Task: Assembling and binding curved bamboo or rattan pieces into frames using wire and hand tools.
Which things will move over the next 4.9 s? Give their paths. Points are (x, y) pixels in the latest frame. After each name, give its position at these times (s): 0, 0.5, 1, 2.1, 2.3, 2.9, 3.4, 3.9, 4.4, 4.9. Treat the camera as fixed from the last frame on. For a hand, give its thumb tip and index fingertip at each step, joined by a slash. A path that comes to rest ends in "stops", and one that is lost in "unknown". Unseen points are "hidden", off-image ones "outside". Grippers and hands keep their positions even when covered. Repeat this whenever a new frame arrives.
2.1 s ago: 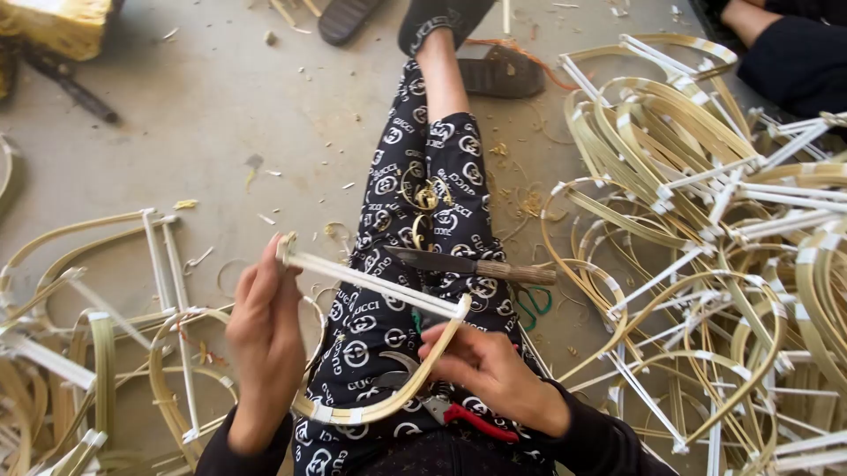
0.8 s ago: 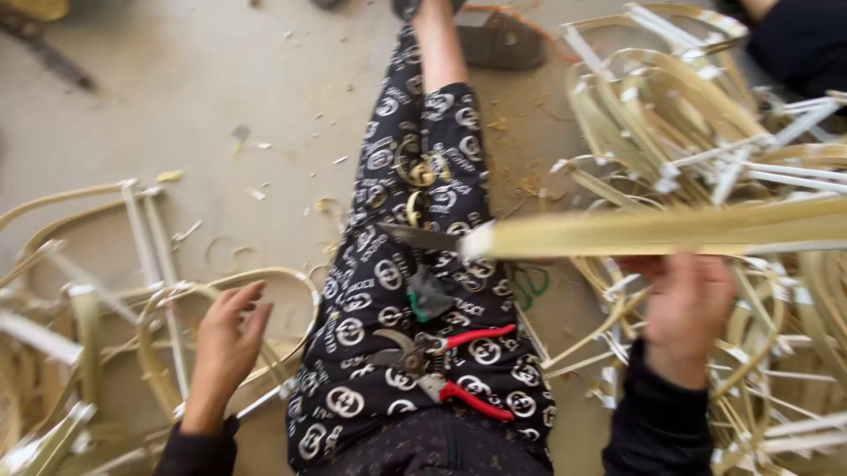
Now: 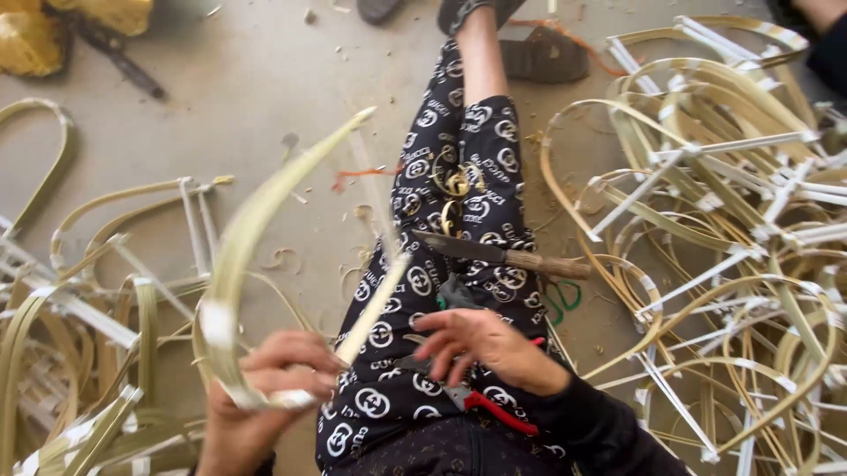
red-handled pruning shears: (470, 390) (470, 390) (470, 390) (470, 390) (454, 386) (519, 327) (476, 348) (484, 357) (524, 297) (488, 306)
U-shaped bamboo frame with white crossbars: (298, 264) (413, 356) (425, 364) (417, 389) (408, 394) (427, 401) (419, 406) (421, 413) (385, 374) (454, 398)
left hand: (317, 394)/(322, 384) (393, 316)/(395, 265) (429, 319)/(450, 293) (423, 334)/(440, 313) (414, 330)/(435, 307) (426, 347)/(442, 333) (426, 356)/(444, 335) (432, 368)/(453, 357) (322, 299)/(331, 272) (437, 352)/(443, 306)
right hand: (458, 316)/(422, 323) (422, 320)/(415, 307) (439, 326)/(422, 317) (432, 397)/(431, 350) (476, 411)/(458, 334) (521, 342)/(529, 313) (485, 390)/(477, 318) (479, 380)/(477, 325) (488, 332)/(490, 312) (445, 349)/(442, 319)

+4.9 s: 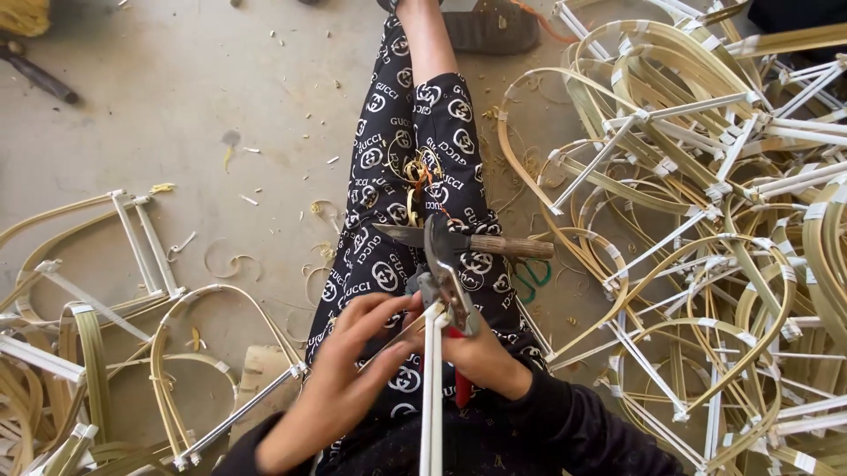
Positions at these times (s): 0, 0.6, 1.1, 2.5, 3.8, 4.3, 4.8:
red-handled pruning shears: (453, 297) (452, 360) (453, 349) (406, 379) (406, 379) (406, 379) (401, 360)
U-shaped bamboo frame with white crossbars: (430, 390) (408, 414) (411, 416) (612, 128) hidden hidden hidden
U-shaped bamboo frame with white crossbars: (218, 366) (218, 366) (218, 366) (219, 370) (424, 289) (375, 304) (284, 361)
left hand: (409, 347)/(411, 299) (410, 365)/(430, 346) (411, 362)/(432, 346) (278, 360)/(300, 341) (362, 350)/(318, 288) (253, 249)/(221, 213) (301, 273)/(314, 247)
right hand: (418, 341)/(414, 310) (469, 384)/(454, 315) (466, 359)/(454, 324) (560, 278)/(557, 241) (455, 296)/(441, 281) (441, 380)/(433, 331) (443, 382)/(416, 315)

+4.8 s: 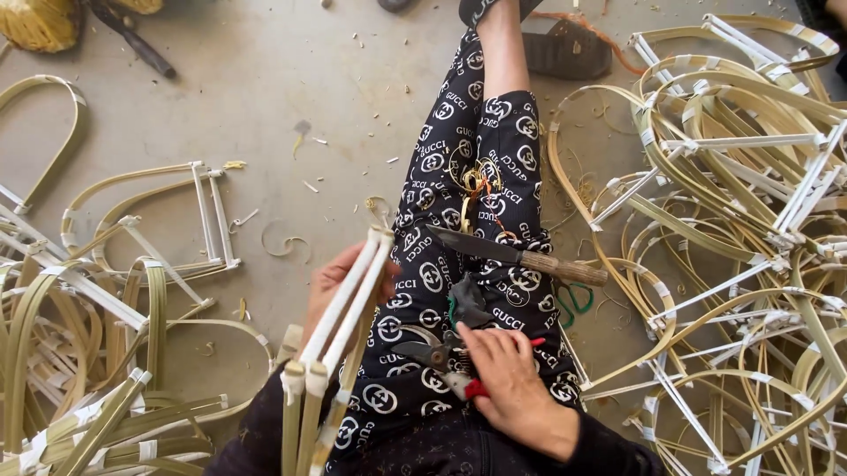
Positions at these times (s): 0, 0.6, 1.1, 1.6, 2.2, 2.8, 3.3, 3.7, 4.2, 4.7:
red-handled pruning shears: (450, 364) (480, 341) (527, 308) (574, 333) (518, 356) (488, 362) (472, 376) stops
U-shaped bamboo frame with white crossbars: (337, 344) (441, 399) (448, 369) (435, 391) (450, 412) (442, 423) (429, 296) (518, 288) (525, 271) (558, 228)
left hand: (364, 263)/(378, 241) (434, 341)/(450, 327) (373, 391)/(401, 336) (460, 335)/(482, 319) (450, 360)/(468, 346) (445, 370)/(466, 357) (332, 262)/(340, 224) (469, 430)/(488, 347) (481, 379)/(502, 344) (494, 350)/(510, 334)
right hand: (479, 395)/(464, 323) (505, 339)/(495, 301) (494, 327)/(487, 295) (546, 341)/(568, 283) (526, 377)/(524, 318) (503, 368)/(497, 342) (505, 361)/(491, 317) (544, 317)/(521, 295) (557, 322)/(535, 295) (594, 297)/(559, 278)

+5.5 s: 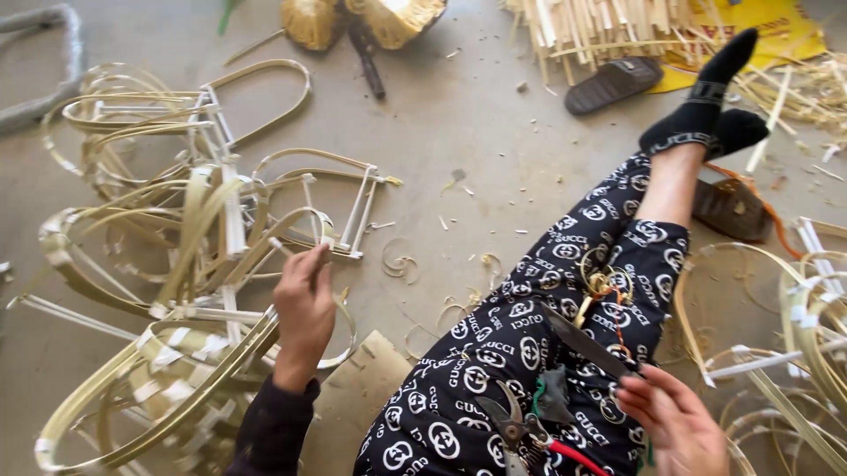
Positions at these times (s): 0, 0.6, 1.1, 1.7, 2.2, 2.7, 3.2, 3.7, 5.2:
red-handled pruning shears: (529, 436) (529, 436) (529, 436) (529, 436) (529, 436) (529, 436) (555, 463) outside (662, 456)
U-shaped bamboo frame with white crossbars: (285, 278) (508, 358) (553, 365) (509, 385) outside outside outside outside (528, 417)
left hand: (327, 264)/(324, 242) outside (551, 375)/(535, 277) (523, 294)/(538, 286) outside outside (534, 431)/(552, 418) (543, 448)/(563, 438) (475, 357)/(493, 314)
right hand: (664, 396)/(648, 371) (599, 382)/(590, 344) (604, 394)/(601, 362) outside/(549, 457) outside outside outside/(584, 429) outside/(620, 451) outside/(604, 444)

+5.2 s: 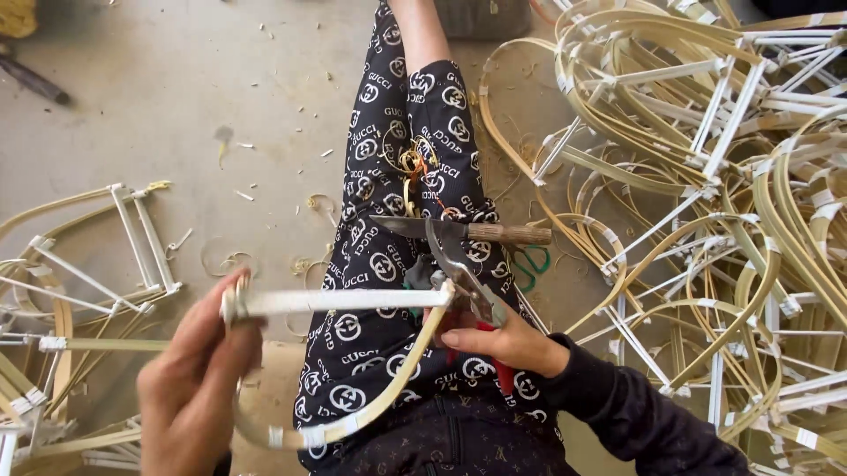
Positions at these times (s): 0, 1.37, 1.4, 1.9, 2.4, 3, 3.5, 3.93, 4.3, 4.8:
red-handled pruning shears: (470, 294) (452, 347) (452, 349) (443, 321) (410, 354) stops
wooden-handled knife: (463, 230) (463, 230) (463, 230) (463, 230) (463, 230) (479, 184) (488, 384) (519, 413) (490, 439) (507, 429)
U-shaped bamboo frame with white crossbars: (337, 350) (405, 403) (405, 404) (397, 404) (277, 366) (434, 339) (427, 339) (440, 335) (431, 336) (389, 387)
left hand: (247, 341)/(241, 287) (400, 346)/(414, 324) (401, 348)/(415, 325) (400, 353)/(417, 335) (254, 267)/(270, 238) (362, 358)/(382, 329) (371, 336)/(403, 327) (376, 364)/(399, 351) (385, 365)/(409, 356) (336, 429)/(350, 422)
right hand: (446, 344)/(430, 315) (463, 368)/(453, 307) (462, 368)/(453, 307) (457, 333)/(460, 322) (411, 329)/(403, 289) (466, 187)/(460, 169) (425, 325)/(410, 309) (465, 307)/(444, 292) (406, 389)/(395, 385) (431, 351)/(425, 324)

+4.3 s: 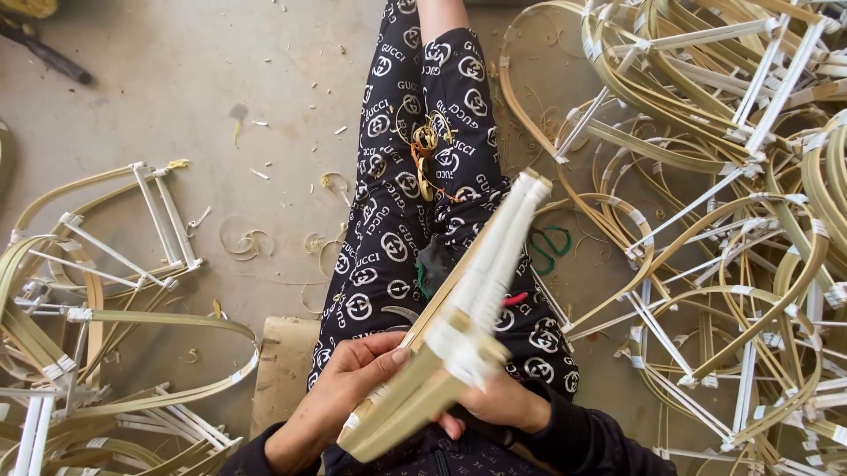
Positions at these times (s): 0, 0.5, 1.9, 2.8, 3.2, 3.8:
wooden-handled knife: (510, 430) (527, 421) (422, 395) (489, 411) (501, 411) (515, 419)
U-shaped bamboo frame with white crossbars: (450, 324) (409, 372) (463, 369) (409, 366) (418, 373) (429, 390)
left hand: (402, 352)/(428, 343) (356, 411)/(371, 404) (381, 375)/(400, 363) (351, 419)/(368, 394) (364, 388)/(381, 378) (350, 416)/(368, 402)
right hand: (424, 376)/(414, 372) (450, 339)/(444, 311) (401, 382)/(393, 344) (421, 357)/(419, 347) (436, 346)/(434, 316) (437, 338)/(431, 325)

